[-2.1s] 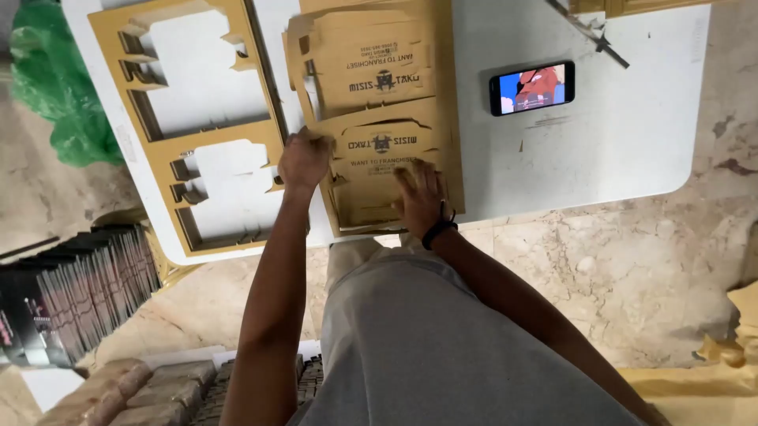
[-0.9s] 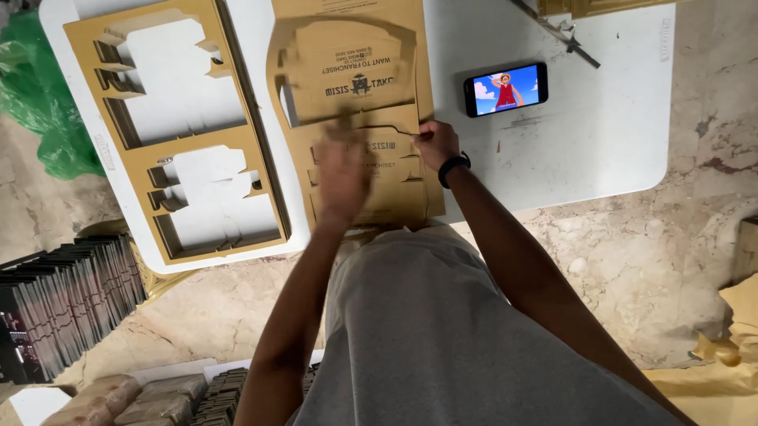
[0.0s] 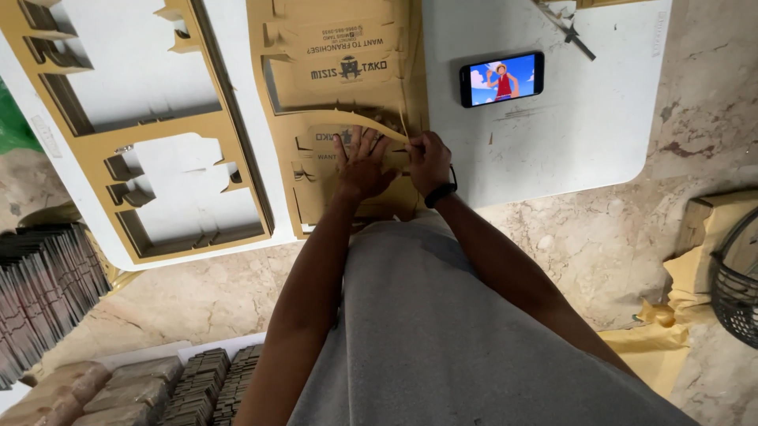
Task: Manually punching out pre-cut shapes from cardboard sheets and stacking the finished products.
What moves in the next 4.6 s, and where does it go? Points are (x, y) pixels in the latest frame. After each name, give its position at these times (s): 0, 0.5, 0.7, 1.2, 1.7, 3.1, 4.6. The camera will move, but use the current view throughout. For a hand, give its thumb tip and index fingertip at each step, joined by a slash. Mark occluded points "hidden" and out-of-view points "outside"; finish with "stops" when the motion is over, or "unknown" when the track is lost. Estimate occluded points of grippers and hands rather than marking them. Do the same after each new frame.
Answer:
brown die-cut cardboard frame: (349, 118) (349, 112) (349, 113) (351, 111) (349, 113) (347, 108) (357, 228)
left hand: (396, 170)/(391, 136) (398, 169)/(396, 127) (402, 164)/(395, 129) (405, 157)/(393, 125) (399, 154)/(390, 129) (304, 150)/(296, 109) (354, 274)/(367, 246)
right hand: (408, 141)/(414, 145) (411, 150)/(425, 134) (413, 163)/(418, 156) (416, 162)/(419, 153) (409, 176)/(410, 171) (413, 173)/(413, 162) (468, 234)/(484, 207)

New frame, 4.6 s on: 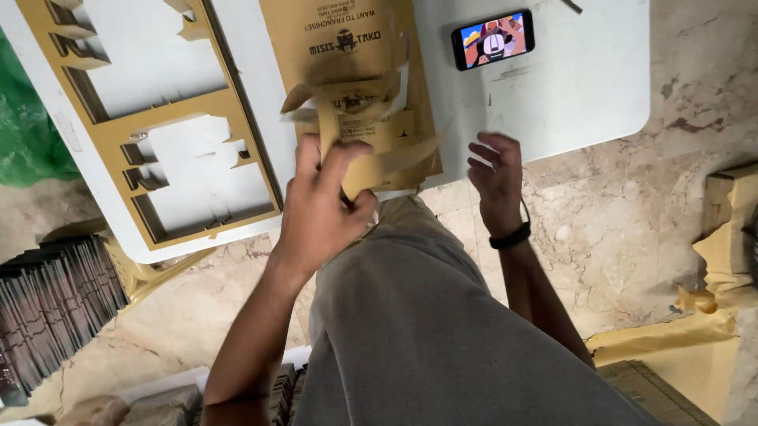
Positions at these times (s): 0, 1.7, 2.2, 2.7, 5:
brown die-cut cardboard frame: (355, 136) (221, 127) (182, 95) outside outside
left hand: (357, 192)/(366, 148) outside unknown
right hand: (471, 170)/(484, 137) (312, 145)/(295, 111) (277, 98)/(305, 58) (309, 156)/(319, 131) (131, 192)/(156, 162)

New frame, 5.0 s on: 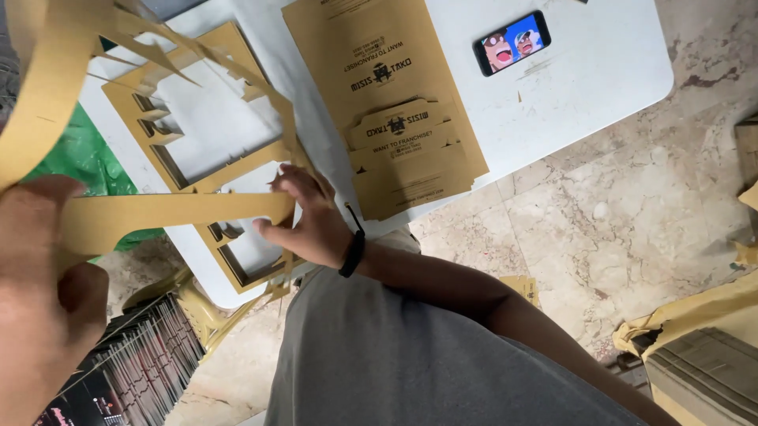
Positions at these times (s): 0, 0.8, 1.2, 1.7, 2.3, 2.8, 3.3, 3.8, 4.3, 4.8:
brown die-cut cardboard frame: (172, 211) (215, 162) (323, 129) (318, 179) (198, 157) (234, 168) (242, 170) (237, 168) (245, 164) (237, 171)
left hand: (46, 271)/(67, 187) (116, 195)/(95, 170) (180, 115)/(206, 116) (239, 67)/(270, 105) (146, 209)/(111, 170) (205, 204)/(183, 180) (221, 207)/(195, 182) (207, 201)/(197, 186) (210, 200)/(194, 188) (214, 199)/(197, 193)
right hand: (260, 224)/(275, 194) (288, 203)/(306, 154) (344, 159)/(353, 131) (324, 173)/(328, 164) (301, 148)/(300, 103) (289, 162)/(283, 134) (295, 162)/(291, 136) (310, 245)/(303, 241) (306, 275)/(309, 273) (307, 270)/(296, 255)

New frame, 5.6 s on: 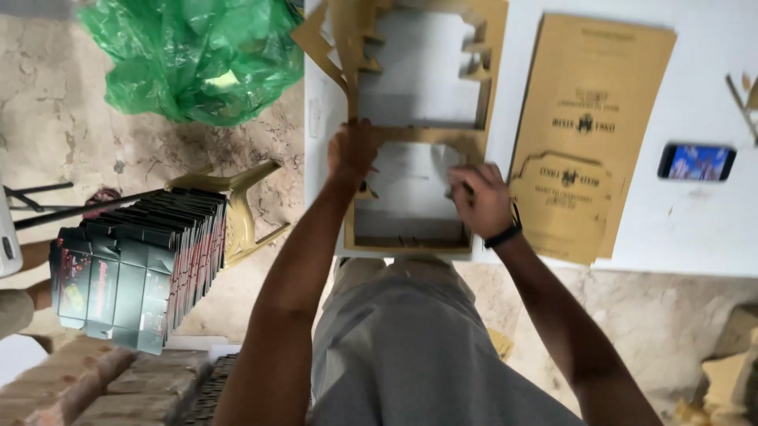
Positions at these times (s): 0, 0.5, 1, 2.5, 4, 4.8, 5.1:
brown die-cut cardboard frame: (417, 135) (409, 126) (405, 125) (421, 127) (424, 124) (423, 121) (417, 128)
left hand: (368, 143)/(363, 132) (361, 137)/(358, 122) (357, 133)/(356, 121) (372, 144)/(367, 122) (371, 141)/(366, 115) (376, 148)/(370, 122) (373, 148)/(366, 117)
right hand: (457, 183)/(449, 170) outside (297, 11)/(315, 8) (513, 44)/(506, 41) (492, 67)/(494, 56) (498, 69)/(510, 37) (370, 67)/(374, 55)

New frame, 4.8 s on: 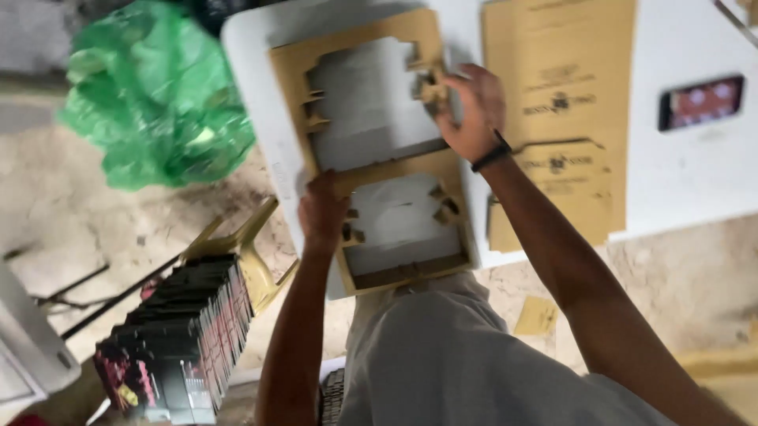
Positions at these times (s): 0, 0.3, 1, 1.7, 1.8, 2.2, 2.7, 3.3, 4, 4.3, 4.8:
brown die-cut cardboard frame: (385, 169) (383, 174) (379, 173) (379, 173) (381, 172) (379, 172) (392, 171) (393, 169) (401, 171) (402, 172) (393, 170)
right hand: (443, 104)/(443, 76) (317, 136)/(316, 125) (308, 125)/(314, 125) (319, 128)/(321, 115) (323, 129)/(320, 113) (376, 113)/(375, 106) (444, 97)/(443, 95) (438, 85)/(440, 73) (449, 77)/(449, 58) (453, 80)/(448, 94) (441, 96)/(435, 85)

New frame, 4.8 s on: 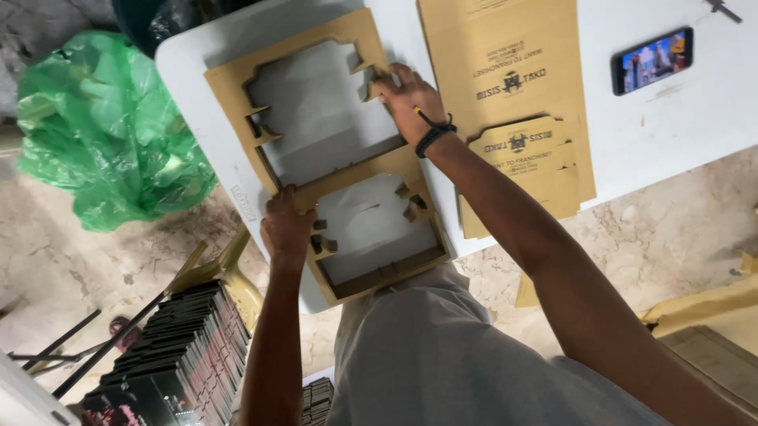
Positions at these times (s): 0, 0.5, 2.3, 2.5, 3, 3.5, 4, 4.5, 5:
left hand: (313, 209)/(292, 188) (342, 211)/(278, 163) (241, 96)/(228, 75) (245, 98)/(241, 95) (298, 147)/(269, 128) (321, 206)/(320, 180) (322, 207)/(319, 179) (315, 206)/(316, 181) (314, 213)/(313, 188)
right hand: (387, 95)/(378, 85) (383, 99)/(377, 85) (378, 29)/(394, 64) (368, 65)/(379, 36) (398, 173)/(395, 139) (396, 182)/(392, 152) (399, 178)/(391, 150) (399, 176)/(392, 151) (410, 149)/(404, 155)

